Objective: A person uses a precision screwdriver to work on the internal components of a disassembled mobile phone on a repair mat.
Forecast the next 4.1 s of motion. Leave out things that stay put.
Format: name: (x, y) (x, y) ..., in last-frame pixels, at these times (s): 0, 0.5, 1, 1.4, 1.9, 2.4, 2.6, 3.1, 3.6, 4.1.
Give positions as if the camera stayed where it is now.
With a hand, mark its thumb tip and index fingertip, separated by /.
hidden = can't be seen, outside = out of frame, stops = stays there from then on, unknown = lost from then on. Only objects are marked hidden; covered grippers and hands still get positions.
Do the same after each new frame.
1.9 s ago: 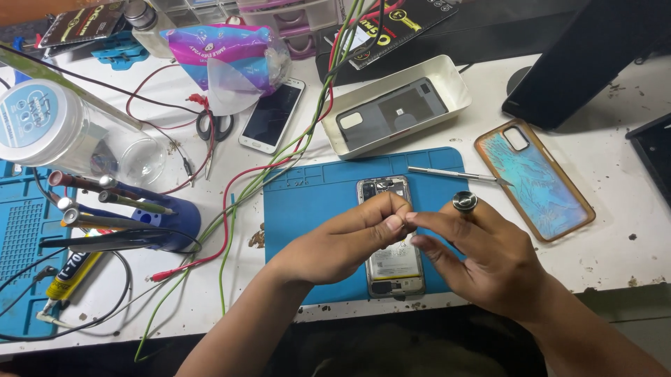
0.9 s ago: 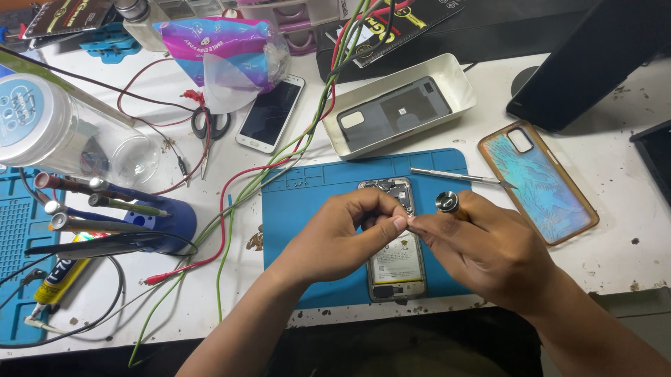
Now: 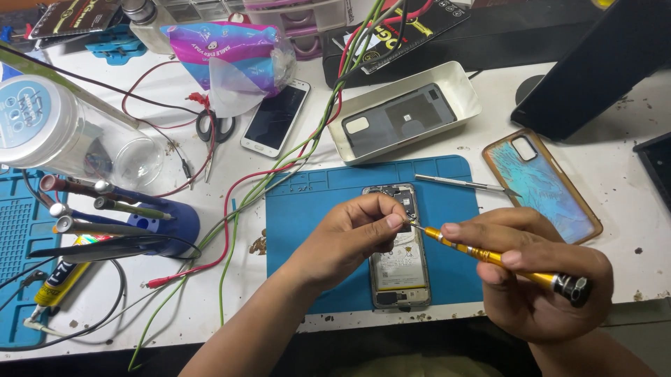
gold precision screwdriver: (497, 259) (495, 258) (499, 242) (465, 231) (399, 206) (386, 194) (386, 194) (382, 190) hidden hidden
left hand: (400, 218)/(402, 228) (400, 220)/(402, 230) (399, 223)/(404, 223) (342, 174)/(354, 171) (323, 168)/(336, 171) (323, 169)/(338, 173) (323, 169)/(338, 173) (319, 167)/(333, 172) stops
right hand: (481, 265)/(514, 256) (481, 265)/(513, 256) (479, 245)/(521, 234) (445, 244)/(470, 224) (388, 225)/(391, 201) (374, 207)/(375, 191) (372, 207)/(372, 190) (371, 206)/(354, 175) (368, 195)/(346, 170) (369, 201)/(345, 174)

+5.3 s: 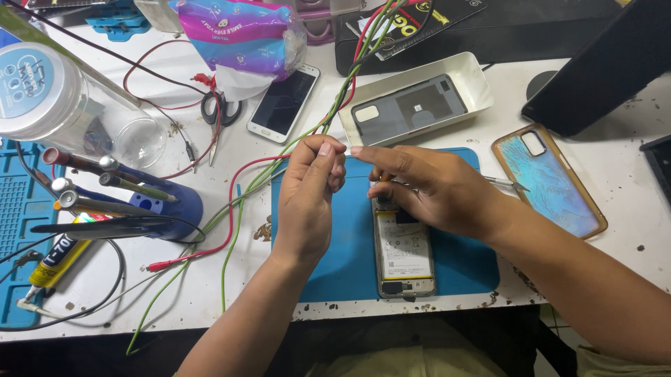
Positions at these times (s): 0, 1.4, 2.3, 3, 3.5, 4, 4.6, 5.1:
gold precision screwdriver: (388, 175) (435, 165) (506, 194) (524, 206) (535, 211) (536, 213) (525, 214) (525, 204)
left hand: (327, 148)/(342, 154) (280, 178)/(288, 189) (347, 198)/(347, 195) (409, 209)/(394, 196) (413, 210)/(393, 199) (414, 207)/(393, 199) (415, 206)/(393, 200) (417, 212)/(401, 196)
right hand: (376, 193)/(360, 153) (420, 188)/(426, 135) (487, 215)/(526, 159) (509, 216)/(613, 180) (513, 223)/(623, 185) (515, 224)/(628, 186) (502, 225)/(596, 184) (500, 214)/(597, 175)

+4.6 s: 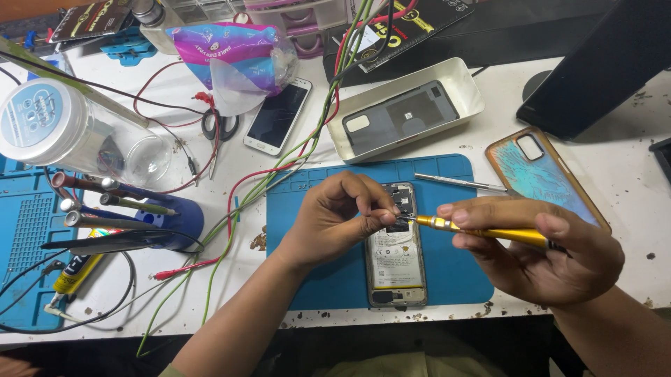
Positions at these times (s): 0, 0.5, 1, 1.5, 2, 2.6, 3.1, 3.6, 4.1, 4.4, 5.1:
gold precision screwdriver: (484, 230) (486, 219) (488, 221) (467, 170) (448, 175) (440, 195) (428, 200) (422, 205) (427, 201) stops
left hand: (387, 220)/(365, 214) (390, 225)/(373, 209) (388, 228)/(374, 207) (356, 177)/(358, 169) (354, 180)/(359, 174) (353, 180)/(361, 175) (354, 179)/(360, 177) (350, 180)/(360, 176) (348, 180)/(358, 175) stops
right hand: (469, 239)/(542, 203) (469, 228)/(545, 192) (467, 231)/(543, 193) (447, 187)/(471, 132) (434, 193)/(445, 138) (428, 215)/(427, 169) (431, 219)/(413, 176) (415, 223)/(408, 192) (426, 219)/(407, 180) (424, 216)/(402, 175) (415, 221)/(406, 179)

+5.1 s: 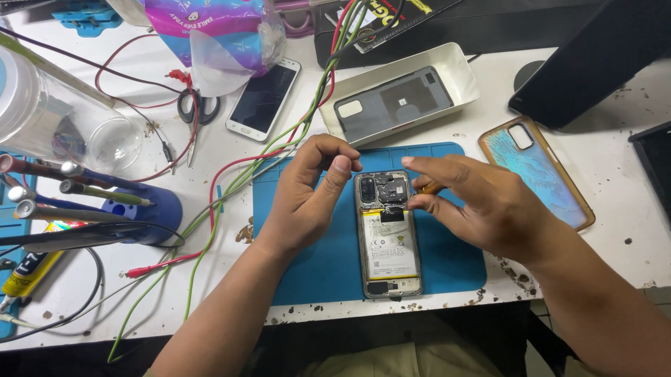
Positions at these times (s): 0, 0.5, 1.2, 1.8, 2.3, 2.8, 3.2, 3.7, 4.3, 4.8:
gold precision screwdriver: (431, 188) (431, 190) (432, 191) (432, 186) (486, 173) (484, 174) (473, 189) (485, 205) (492, 206) (485, 212)
left hand: (346, 162)/(356, 159) (340, 159)/(351, 155) (282, 127)/(289, 123) (282, 173)/(280, 168) (285, 174)/(285, 176) (295, 168)/(292, 167) (384, 183)/(384, 188) (388, 189)/(388, 196) stops
right hand: (416, 209)/(410, 165) (424, 211)/(411, 161) (415, 214)/(416, 171) (425, 209)/(416, 157) (472, 190)/(501, 126) (470, 191)/(500, 127) (461, 202)/(503, 147) (477, 209)/(545, 183) (480, 205)/(554, 185) (478, 228)/(538, 199)

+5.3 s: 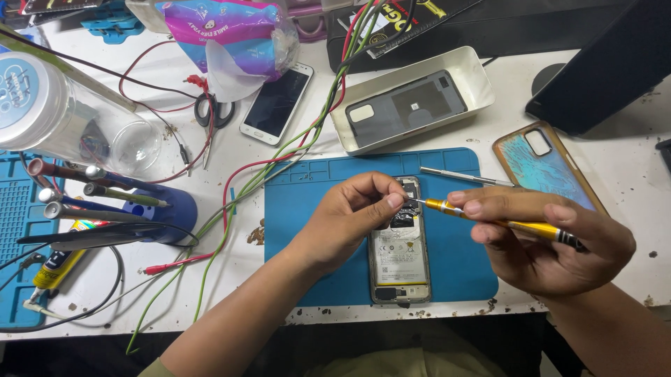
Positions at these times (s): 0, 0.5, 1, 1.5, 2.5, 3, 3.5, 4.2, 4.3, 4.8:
gold precision screwdriver: (496, 220) (500, 219) (478, 198) (417, 165) (413, 166) (421, 163) stops
left hand: (399, 199)/(401, 203) (398, 199)/(401, 203) (345, 158)/(359, 149) (344, 162)/(357, 156) (345, 162)/(359, 157) (369, 180)/(374, 180) (371, 187)/(377, 183) stops
right hand: (485, 229)/(526, 203) (488, 225)/(539, 195) (466, 210)/(508, 171) (406, 177)/(407, 137) (400, 180)/(399, 141) (408, 176)/(412, 135) stops

